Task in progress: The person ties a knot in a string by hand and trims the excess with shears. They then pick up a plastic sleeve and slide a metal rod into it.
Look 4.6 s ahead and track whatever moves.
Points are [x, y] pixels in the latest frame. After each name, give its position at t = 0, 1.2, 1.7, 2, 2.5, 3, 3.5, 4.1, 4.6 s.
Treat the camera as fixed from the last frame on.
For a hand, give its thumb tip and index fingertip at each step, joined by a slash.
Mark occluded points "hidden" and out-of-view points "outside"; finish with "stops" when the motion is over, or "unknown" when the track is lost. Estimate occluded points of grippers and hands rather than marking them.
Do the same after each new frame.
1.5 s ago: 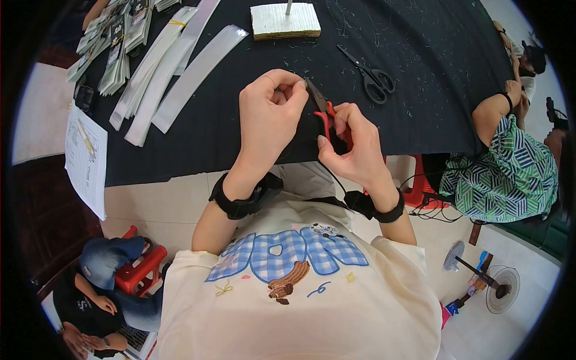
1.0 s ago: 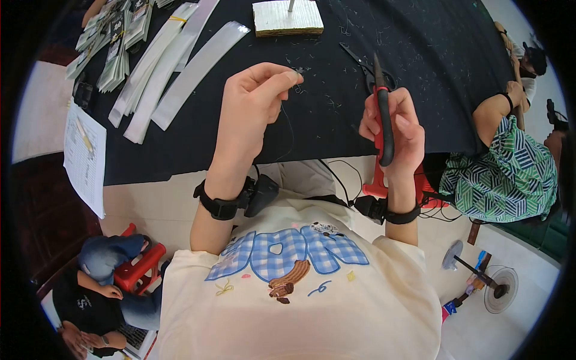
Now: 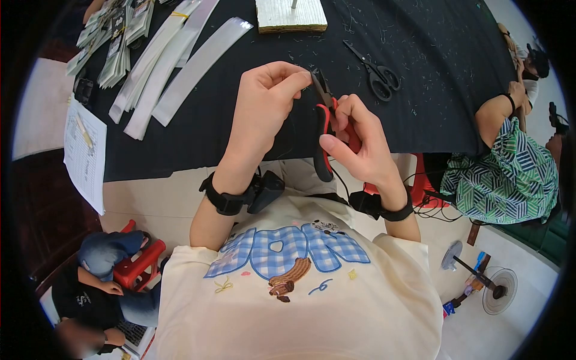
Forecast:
red and black pliers: [330, 114] [334, 116] [342, 122] [402, 82] [415, 83] [419, 93] stops
black scissors: [374, 71] [374, 71] [374, 71] [374, 71] [374, 71] [373, 68] [388, 71] [355, 117] [348, 117]
thin string with small hook: [312, 75] [316, 78] [306, 68] [305, 59] [314, 76] [321, 88] [318, 86] stops
left hand: [307, 76]/[311, 80] [311, 82]/[310, 86] [300, 71]/[301, 73] [298, 68]/[299, 68] [299, 87]/[303, 85] [311, 92]/[316, 95] [313, 90]/[316, 92] [305, 91]/[309, 93] [306, 93]/[308, 95]
right hand: [321, 142]/[343, 127] [330, 138]/[352, 127] [334, 147]/[355, 136] [396, 95]/[411, 93] [411, 92]/[422, 87] [385, 84]/[390, 75] [389, 92]/[397, 82] [353, 151]/[365, 121] [351, 148]/[367, 119]

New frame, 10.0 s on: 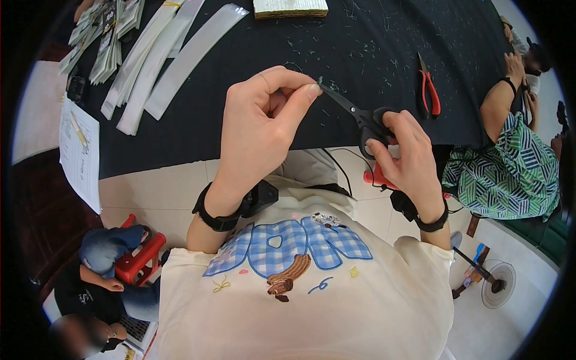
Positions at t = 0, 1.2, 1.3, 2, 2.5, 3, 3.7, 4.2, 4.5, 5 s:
right hand: [370, 141]/[383, 123] [368, 142]/[381, 125] [368, 142]/[381, 126] [367, 143]/[380, 128] [366, 145]/[380, 132] [368, 146]/[382, 131] [367, 148]/[380, 133] [366, 152]/[379, 136] stops

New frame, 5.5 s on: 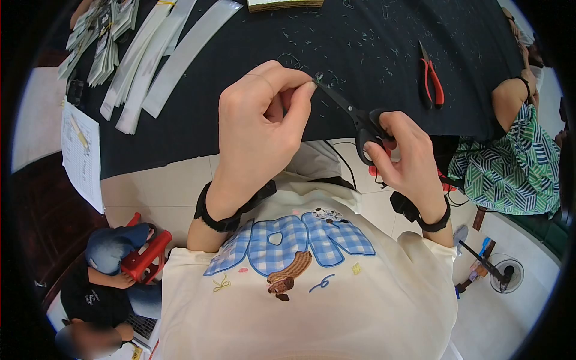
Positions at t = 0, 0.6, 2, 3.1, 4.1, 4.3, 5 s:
black scissors: [357, 115] [359, 118] [354, 109] [360, 119] [360, 121] [360, 120] [392, 89]
right hand: [366, 144]/[380, 130] [368, 147]/[381, 130] [359, 137]/[373, 117] [366, 147]/[381, 130] [368, 150]/[382, 134] [368, 148]/[383, 132] [386, 111]/[403, 106]

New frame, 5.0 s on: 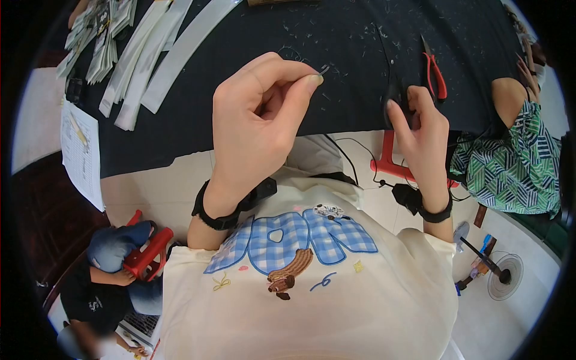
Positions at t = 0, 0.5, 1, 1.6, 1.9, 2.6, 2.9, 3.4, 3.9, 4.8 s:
black scissors: [394, 81] [387, 51] [392, 50] stops
thin string with small hook: [323, 71] [324, 68] [348, 90] [348, 103] [343, 106] [351, 92] [357, 96] [352, 87] [345, 84] outside
left hand: [308, 85]/[311, 80] [300, 77]/[313, 72] [327, 105]/[330, 100] [326, 115]/[330, 110] [325, 117]/[323, 114] [317, 104]/[328, 91] [324, 110]/[339, 97] [325, 104]/[337, 88] [319, 103]/[327, 92] outside
right hand: [388, 104]/[405, 99] [394, 65]/[408, 67] [375, 103]/[375, 75] [361, 110]/[358, 92] [362, 115]/[353, 95] [385, 103]/[366, 89] [378, 95]/[361, 91] [370, 79]/[354, 81] [363, 74]/[347, 85] unknown

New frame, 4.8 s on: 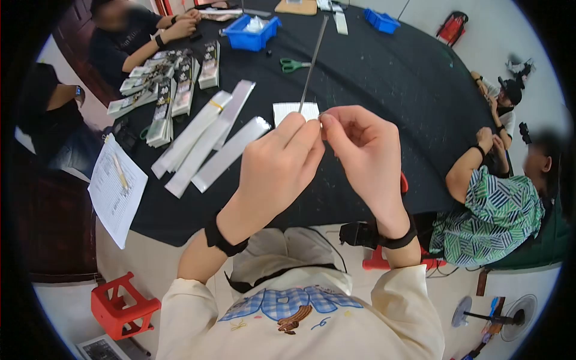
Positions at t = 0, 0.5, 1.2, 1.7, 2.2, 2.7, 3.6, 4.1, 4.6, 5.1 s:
thin string with small hook: [321, 123] [336, 29] [326, 18] [325, 20] [325, 19] [327, 21] hidden hidden hidden hidden
left hand: [314, 137]/[314, 128] [277, 42]/[294, 36] [268, 83]/[273, 85] [270, 92]/[273, 95] [277, 92]/[284, 90] [286, 95]/[292, 93] [289, 94]/[294, 95] [290, 96]/[296, 97] stops
right hand: [328, 121]/[325, 121] [345, 21]/[344, 27] [336, 15]/[337, 19] [332, 13]/[334, 16] [330, 15]/[334, 17] [329, 20]/[332, 20] [346, 17]/[352, 15] [216, 191]/[222, 176] [204, 190]/[206, 188] [169, 141]/[183, 140]

